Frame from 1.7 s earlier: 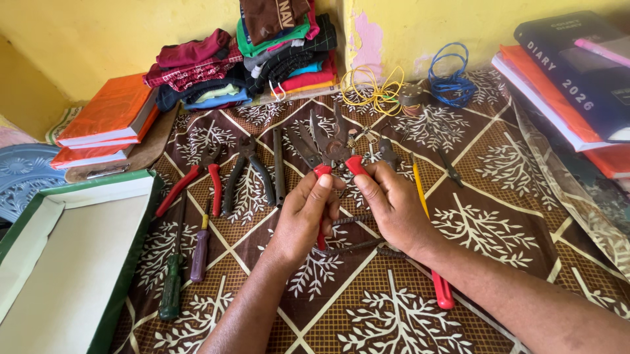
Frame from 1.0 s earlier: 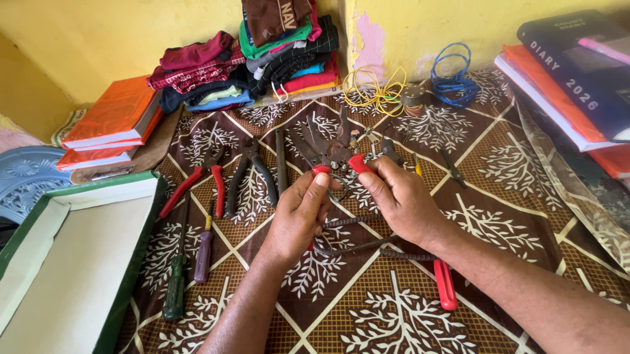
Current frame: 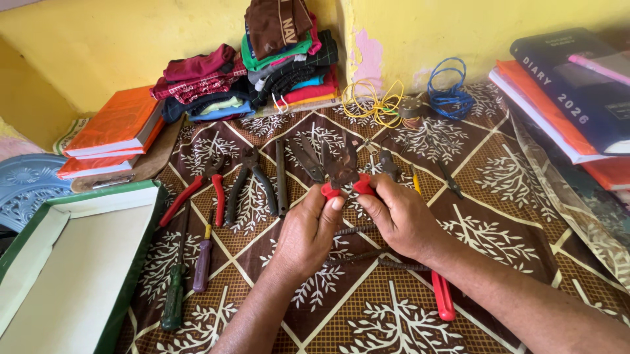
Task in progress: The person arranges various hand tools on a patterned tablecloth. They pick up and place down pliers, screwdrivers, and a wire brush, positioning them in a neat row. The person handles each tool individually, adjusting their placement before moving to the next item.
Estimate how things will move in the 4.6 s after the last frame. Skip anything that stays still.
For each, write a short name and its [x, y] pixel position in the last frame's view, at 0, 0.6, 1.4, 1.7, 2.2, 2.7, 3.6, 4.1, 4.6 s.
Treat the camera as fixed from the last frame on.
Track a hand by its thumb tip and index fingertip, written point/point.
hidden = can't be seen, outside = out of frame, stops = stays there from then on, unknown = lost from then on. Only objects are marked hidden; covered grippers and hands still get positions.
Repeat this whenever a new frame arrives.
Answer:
red-handled combination pliers: [345, 179] [354, 193] [358, 210] [358, 211] [355, 207] [347, 187] [343, 178] [343, 183] [345, 191]
left hand: [339, 198]/[336, 202] [344, 206]/[337, 190] [347, 211]/[344, 185] [345, 215]/[345, 184] [344, 209]/[340, 189] [345, 206]/[332, 201] [343, 199]/[322, 157] [332, 194]/[347, 188] [321, 198]/[345, 186]
right hand: [361, 198]/[365, 189] [360, 205]/[365, 187] [355, 210]/[362, 189] [357, 209]/[362, 187] [365, 207]/[357, 187] [355, 205]/[357, 167] [357, 203]/[349, 175] [369, 200]/[351, 199] [355, 211]/[348, 186]

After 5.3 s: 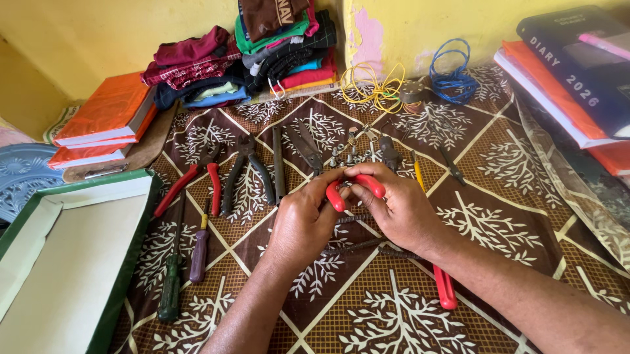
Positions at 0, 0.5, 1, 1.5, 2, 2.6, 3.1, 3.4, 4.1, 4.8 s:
red-handled combination pliers: [348, 182] [347, 184] [344, 185] [345, 183] [346, 180] [346, 178] [345, 176] [338, 172] [337, 163] [326, 156]
left hand: [347, 192]/[341, 170] [336, 200]/[336, 175] [338, 198]/[334, 180] [340, 196]/[334, 180] [338, 193]/[330, 178] [334, 185]/[329, 177] [327, 187]/[323, 177] [329, 188]/[324, 166] [319, 189]/[339, 167] [326, 180]/[312, 154]
right hand: [356, 191]/[350, 170] [354, 192]/[348, 174] [353, 193]/[348, 176] [355, 190]/[351, 176] [360, 185]/[354, 170] [369, 175]/[362, 165] [370, 174]/[363, 161] [371, 173]/[359, 161] [384, 163]/[368, 161] [361, 195]/[347, 167]

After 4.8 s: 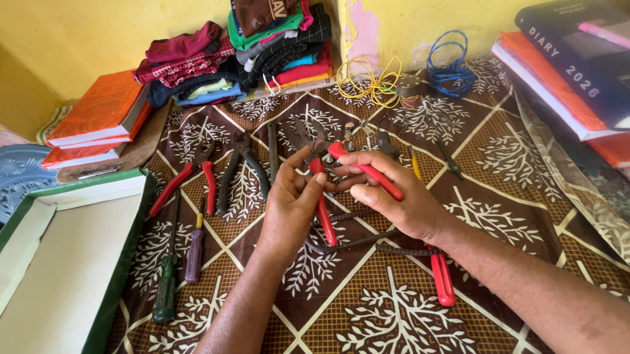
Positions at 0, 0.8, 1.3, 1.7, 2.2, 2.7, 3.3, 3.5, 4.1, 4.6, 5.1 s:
left hand: [322, 174]/[308, 148] [321, 175]/[305, 146] [318, 175]/[307, 148] [315, 175]/[307, 148] [316, 178]/[306, 149] [327, 183]/[314, 161] [329, 184]/[314, 164] [331, 184]/[314, 166] stops
right hand: [357, 189]/[343, 160] [352, 187]/[343, 149] [356, 181]/[351, 143] [362, 176]/[353, 145] [360, 176]/[354, 146] [354, 182]/[348, 150] [352, 185]/[346, 152] [352, 184]/[346, 153] [347, 190]/[344, 156] [346, 195]/[345, 158] [334, 214]/[344, 158]

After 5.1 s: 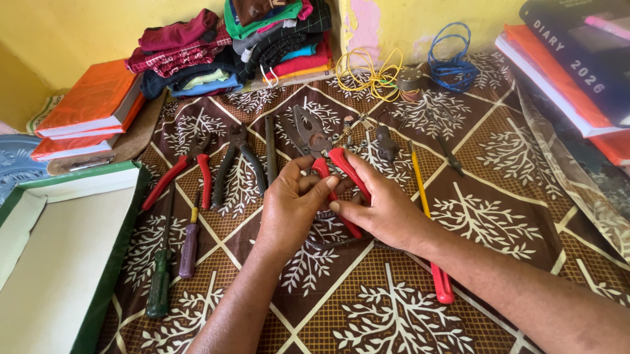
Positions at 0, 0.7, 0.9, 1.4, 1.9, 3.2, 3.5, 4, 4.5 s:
red-handled combination pliers: [324, 150] [324, 152] [324, 152] [324, 153] [307, 154] [242, 187] [244, 205] [249, 214] [249, 217]
left hand: [332, 179]/[316, 162] [333, 180]/[320, 162] [333, 182]/[318, 163] [328, 184]/[313, 162] [309, 182]/[299, 162] [236, 209]/[234, 214] [239, 225]/[233, 221] [242, 232]/[237, 229] [238, 234]/[232, 232]
right hand: [333, 208]/[343, 150] [327, 216]/[341, 152] [328, 217]/[341, 153] [333, 199]/[343, 152] [335, 187]/[321, 158] [262, 210]/[261, 188] [270, 226]/[274, 211] [279, 236]/[283, 224] [273, 238]/[283, 233]

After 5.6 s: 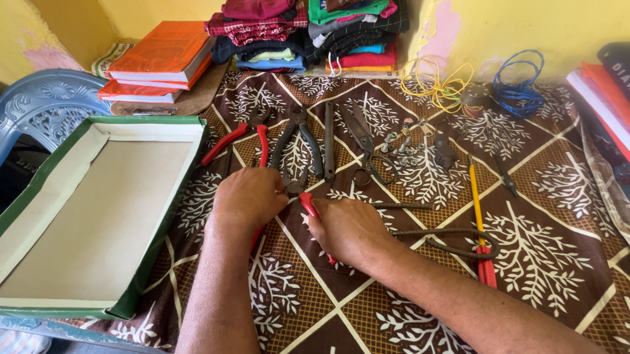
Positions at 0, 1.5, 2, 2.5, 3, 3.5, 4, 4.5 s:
S-shaped iron rod hook: [423, 232] [423, 232] [430, 234] [436, 235] [418, 232] [434, 229] [436, 220] [452, 212]
left hand: [282, 200]/[277, 194] [412, 198]/[403, 198] [408, 210]/[402, 205] [407, 210]/[396, 204] [406, 204]/[397, 195] [404, 201]/[397, 190] [406, 191]/[396, 183] [413, 169]/[406, 165]
right hand: [312, 219]/[324, 224] [420, 208]/[417, 195] [420, 217]/[418, 204] [423, 209]/[434, 207] [406, 237]/[415, 186] [420, 244]/[416, 185] [419, 229]/[419, 174] [430, 216]/[438, 162]

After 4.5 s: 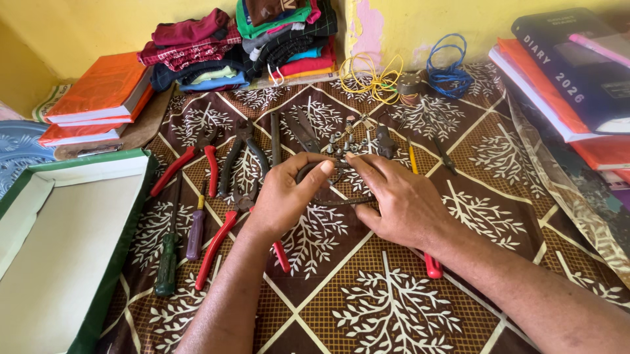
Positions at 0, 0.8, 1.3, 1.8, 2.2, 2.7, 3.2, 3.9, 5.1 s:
S-shaped iron rod hook: [358, 201] [356, 197] [347, 188] [349, 183] [351, 181] [350, 182] [352, 181] [351, 181] [342, 192]
left hand: [329, 166]/[328, 162] [349, 190]/[331, 162] [333, 169]/[312, 158] [286, 142]/[318, 145] [296, 146]/[328, 157] [295, 147]/[326, 163] [294, 148]/[324, 169] [292, 144]/[317, 174] [301, 143]/[328, 148]
right hand: [360, 206]/[355, 154] [350, 205]/[349, 161] [348, 203]/[345, 177] [348, 197]/[345, 181] [351, 191]/[343, 197] [353, 190]/[342, 205] [354, 187]/[346, 213] [353, 186]/[351, 220] [346, 206]/[341, 228]

